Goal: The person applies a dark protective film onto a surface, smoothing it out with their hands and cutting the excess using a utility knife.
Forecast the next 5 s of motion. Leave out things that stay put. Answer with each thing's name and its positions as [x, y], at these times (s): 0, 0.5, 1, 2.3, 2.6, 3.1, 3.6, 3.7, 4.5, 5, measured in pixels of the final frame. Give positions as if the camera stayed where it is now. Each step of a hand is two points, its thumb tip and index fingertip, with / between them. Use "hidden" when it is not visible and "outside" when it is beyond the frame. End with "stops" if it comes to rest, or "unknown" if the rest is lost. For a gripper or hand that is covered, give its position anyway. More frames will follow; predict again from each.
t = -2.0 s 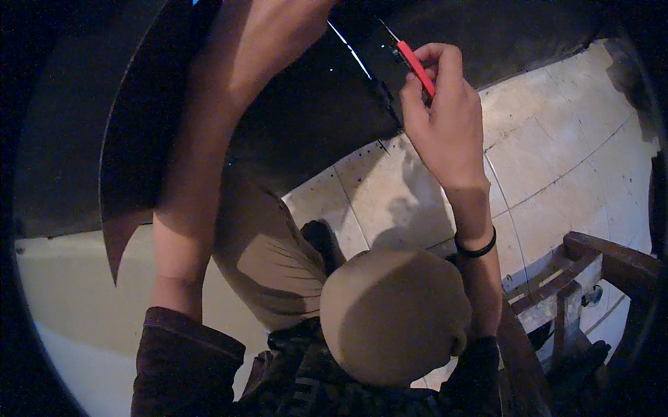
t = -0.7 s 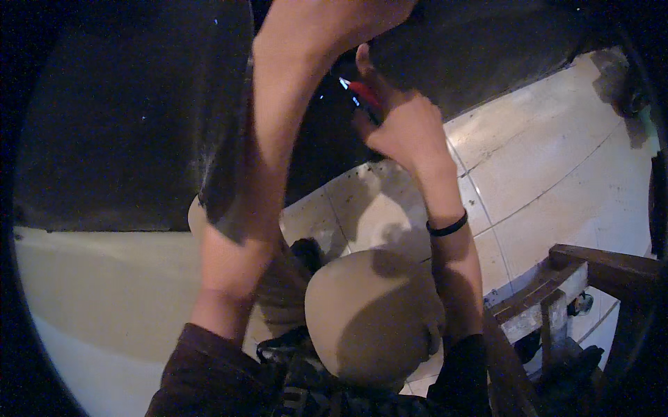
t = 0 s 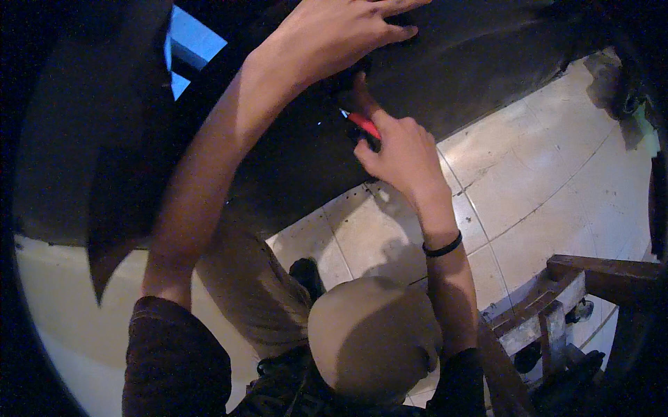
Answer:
red utility knife: [366, 126] [388, 141] [354, 105] [334, 101] [356, 127] [344, 111] [343, 108] [344, 108] [346, 113] [358, 109]
dark film sheet: [104, 141] [90, 172] [91, 177] [90, 170] [91, 169] [97, 165] [102, 165] [104, 163] [98, 164] [129, 150]
left hand: [374, 44]/[416, 32] [336, 33]/[373, 32] [331, 25]/[373, 21] [332, 22]/[373, 24] [332, 20]/[376, 23] [335, 31]/[374, 27] [337, 27]/[378, 23] [338, 27]/[378, 23] [327, 24]/[372, 23] [339, 32]/[384, 30]
right hand: [366, 144]/[360, 88] [384, 154]/[396, 133] [362, 120]/[363, 97] [349, 124]/[342, 99] [365, 145]/[362, 122] [360, 132]/[356, 107] [359, 133]/[354, 108] [360, 133]/[355, 108] [365, 133]/[362, 110] [362, 131]/[360, 108]

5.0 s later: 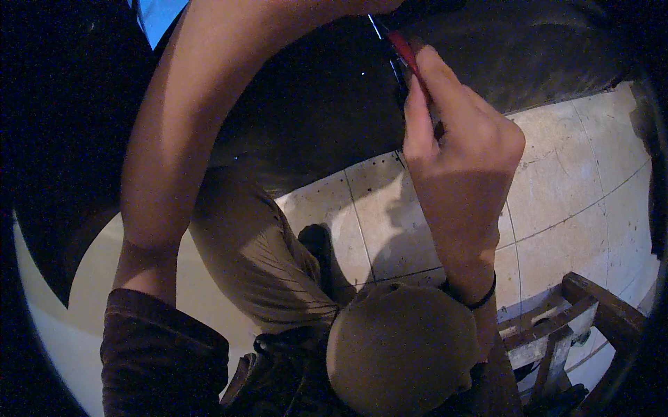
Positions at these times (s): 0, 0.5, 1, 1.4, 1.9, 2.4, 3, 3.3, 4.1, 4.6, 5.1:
red utility knife: [406, 54] [395, 52] [376, 48] [381, 47] [389, 77] [412, 92] [390, 65] [387, 59] [362, 55] [407, 84] [390, 62]
dark film sheet: [73, 120] [51, 150] [44, 161] [43, 156] [46, 158] [56, 139] [51, 135] [48, 133] hidden [64, 130] [49, 145]
right hand: [408, 87]/[411, 54] [408, 80]/[413, 50] [399, 89]/[395, 49] [401, 91]/[395, 52] [403, 109]/[399, 74] [426, 117]/[423, 83] [410, 99]/[411, 66] [405, 99]/[406, 63] [398, 98]/[401, 63] [422, 114]/[422, 80] [407, 97]/[408, 64]

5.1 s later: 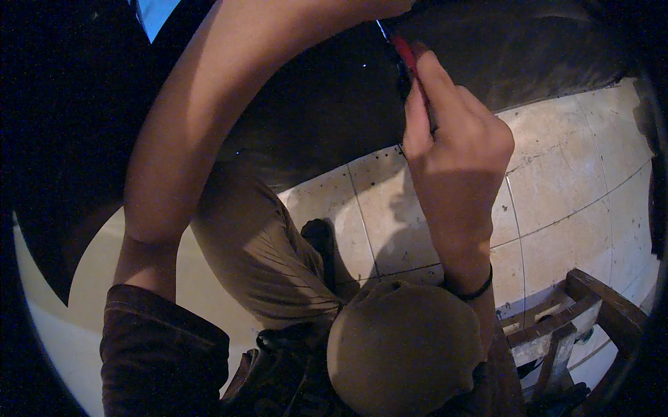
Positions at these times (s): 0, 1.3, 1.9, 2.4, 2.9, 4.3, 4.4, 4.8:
red utility knife: [407, 57] [399, 69] [420, 80] [422, 89] [414, 91] [389, 118] [431, 118] [460, 124]
dark film sheet: [73, 120] [70, 138] [91, 120] [86, 127] [77, 133] [68, 100] [79, 86] [71, 86]
right hand: [423, 91]/[424, 59] [411, 86]/[417, 63] [422, 92]/[428, 70] [416, 97]/[424, 71] [421, 105]/[429, 82] [397, 119]/[403, 56] [423, 118]/[440, 57] [394, 114]/[403, 47]

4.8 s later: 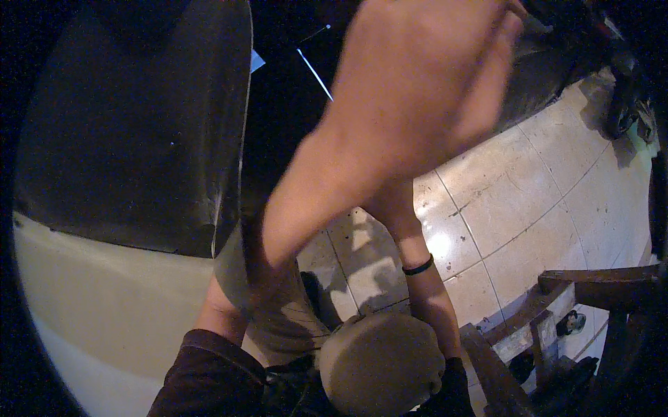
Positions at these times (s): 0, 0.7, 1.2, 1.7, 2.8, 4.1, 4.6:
red utility knife: [405, 176] [439, 176] [389, 138] [377, 147] [344, 156] [359, 195] [361, 190]
dark film sheet: [146, 136] [209, 114] stops
left hand: [497, 36]/outside [502, 310]/[528, 269] [294, 118]/[309, 75] [257, 105]/[253, 62] [279, 122]/[297, 99] [302, 142]/[319, 127] [299, 144]/[318, 128]
right hand: [357, 177]/[359, 127] [423, 172]/[420, 160] [391, 132]/[396, 87] [357, 140]/[379, 106] [328, 150]/[362, 136] [361, 162]/[344, 185] [362, 157]/[343, 183]

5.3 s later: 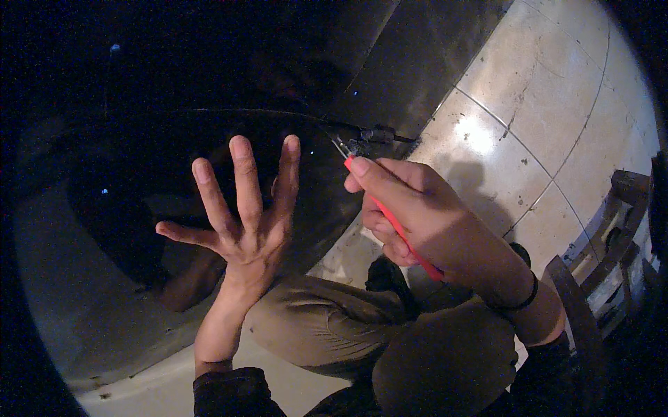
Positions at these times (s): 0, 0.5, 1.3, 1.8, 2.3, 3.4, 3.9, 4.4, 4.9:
red utility knife: [382, 206] [373, 208] [367, 216] [414, 179] [402, 153] [368, 155] [367, 157] [367, 155] [349, 158]
left hand: [278, 168]/[292, 137] [277, 171]/[291, 138] [280, 171]/[301, 138] [271, 182]/[299, 143] [287, 158]/[211, 194] [317, 131]/[212, 207] [306, 131]/[204, 204] [302, 126]/[187, 205] [312, 139]/[209, 214]
right hand: [357, 162]/[354, 198] [347, 154]/[343, 194] [335, 154]/[333, 186] [405, 173]/[396, 168] [397, 166]/[407, 136] [389, 175]/[382, 140] [384, 181]/[383, 146] [380, 180]/[382, 139] [362, 186]/[361, 146]

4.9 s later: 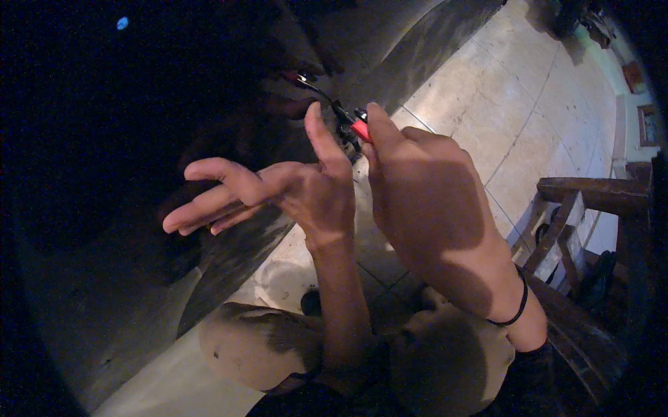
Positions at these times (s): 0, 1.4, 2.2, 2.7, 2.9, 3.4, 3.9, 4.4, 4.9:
red utility knife: [361, 129] [379, 137] [368, 131] [348, 113] [363, 126] [371, 131] [366, 128] [360, 118] [367, 131]
right hand: [372, 156]/[372, 121] [407, 175]/[398, 121] [397, 165]/[391, 130] [375, 149]/[359, 102] [383, 153]/[376, 113] [392, 153]/[394, 119] [382, 160]/[381, 116] [374, 150]/[369, 99] [385, 162]/[379, 113]

